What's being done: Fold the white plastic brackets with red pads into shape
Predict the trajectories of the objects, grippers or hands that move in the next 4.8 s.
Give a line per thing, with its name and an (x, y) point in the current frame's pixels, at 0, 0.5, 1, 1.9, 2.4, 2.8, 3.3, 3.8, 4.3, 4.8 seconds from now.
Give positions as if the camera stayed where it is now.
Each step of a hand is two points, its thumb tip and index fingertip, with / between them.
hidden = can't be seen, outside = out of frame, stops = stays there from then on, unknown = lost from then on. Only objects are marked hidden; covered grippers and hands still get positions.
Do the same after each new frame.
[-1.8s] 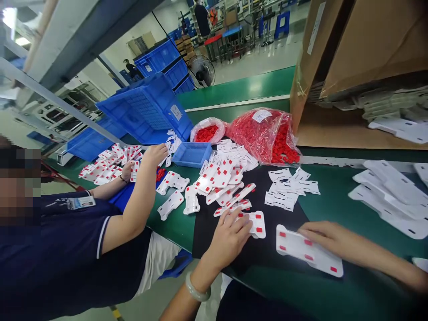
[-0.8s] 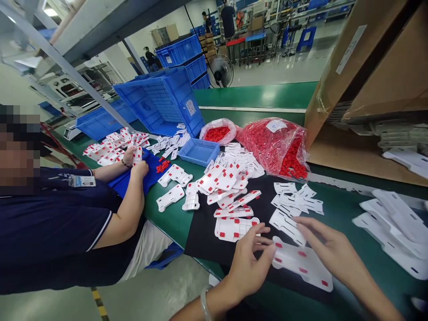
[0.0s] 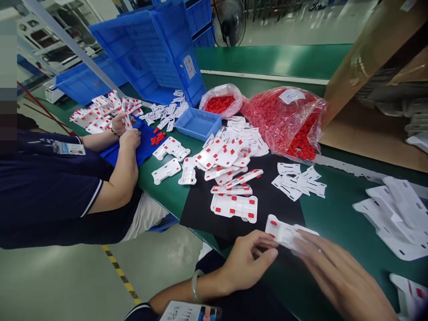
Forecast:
white plastic bracket base with red pads: (292, 235) (290, 232) (290, 232) (289, 233) (288, 252) (285, 255) (286, 255) (282, 254) (284, 254) (289, 258)
small white plastic support piece: (288, 236) (280, 231) (282, 231) (283, 232) hidden hidden hidden hidden hidden hidden
left hand: (276, 250)/(277, 242) (270, 254)/(277, 239) (278, 252)/(281, 233) (279, 259)/(280, 237) (272, 254)/(278, 239) (272, 258)/(275, 248) (273, 259)/(275, 252) (271, 259)/(273, 249) (270, 258)/(271, 249) (271, 264)/(276, 259)
right hand: (304, 263)/(292, 241) (294, 251)/(280, 234) (294, 248)/(278, 232) (287, 230)/(281, 218) (282, 256)/(276, 244) (284, 264)/(277, 248) (285, 267)/(278, 250) (282, 266)/(275, 250) (291, 270)/(285, 244) (297, 275)/(292, 254)

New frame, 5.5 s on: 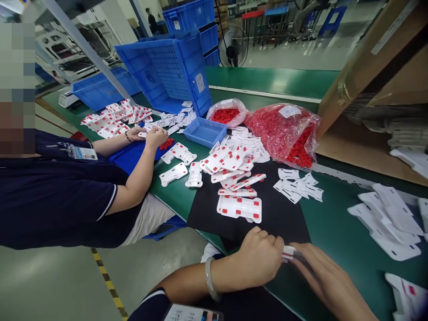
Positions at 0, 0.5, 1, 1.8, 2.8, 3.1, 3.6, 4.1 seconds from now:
white plastic bracket base with red pads: (290, 254) (291, 247) (279, 230) (282, 235) (280, 242) (281, 243) (297, 243) (293, 240)
small white plastic support piece: hidden hidden (282, 237) hidden hidden hidden (297, 242) (294, 243)
left hand: (281, 257)/(278, 252) (284, 253)/(276, 249) (287, 248)/(277, 218) (277, 238)/(276, 234) (284, 248)/(289, 246) (286, 250)/(291, 247) (303, 243)/(291, 224) (288, 241)/(292, 234)
right hand: (296, 261)/(291, 250) (299, 256)/(302, 234) (294, 249)/(292, 234) (294, 246)/(287, 234) (302, 254)/(295, 241) (300, 253)/(295, 243) (303, 254)/(301, 236) (299, 250)/(294, 235)

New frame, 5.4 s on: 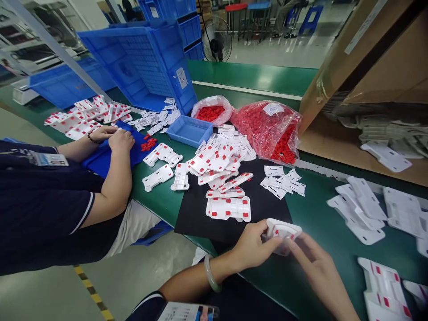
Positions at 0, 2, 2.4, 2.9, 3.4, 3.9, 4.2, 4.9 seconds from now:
white plastic bracket base with red pads: (284, 235) hidden (285, 224) (300, 222) (329, 246) (324, 242) (318, 240) (313, 232)
small white plastic support piece: (283, 235) hidden hidden hidden (328, 233) (322, 231) (317, 228) (317, 221)
left hand: (285, 241)/(282, 232) (269, 265)/(268, 241) (269, 276)/(271, 249) (269, 278)/(273, 248) (271, 276)/(278, 256) (272, 264)/(275, 247) (273, 261)/(277, 246) (274, 255)/(277, 239)

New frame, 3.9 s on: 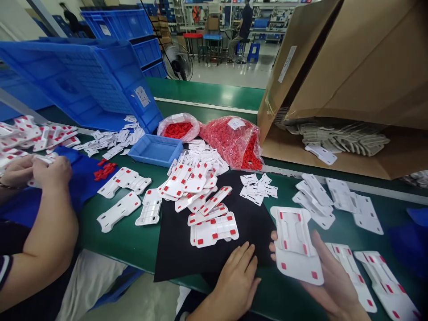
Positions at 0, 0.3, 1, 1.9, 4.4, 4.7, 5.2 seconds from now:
white plastic bracket base with red pads: (296, 244) (292, 243) (288, 235) (261, 249) hidden (246, 245) (241, 246)
small white plastic support piece: (293, 233) (289, 231) (288, 223) (258, 244) hidden (238, 242) (214, 234)
left hand: (259, 279)/(260, 258) (260, 276)/(261, 256) (259, 270)/(260, 250) (266, 262)/(266, 248) (215, 238)/(219, 232) (237, 253)/(235, 242) (211, 243)/(219, 226)
right hand: (313, 228)/(283, 225) (305, 227)/(277, 224) (302, 224)/(283, 215) (264, 252)/(256, 241) unknown

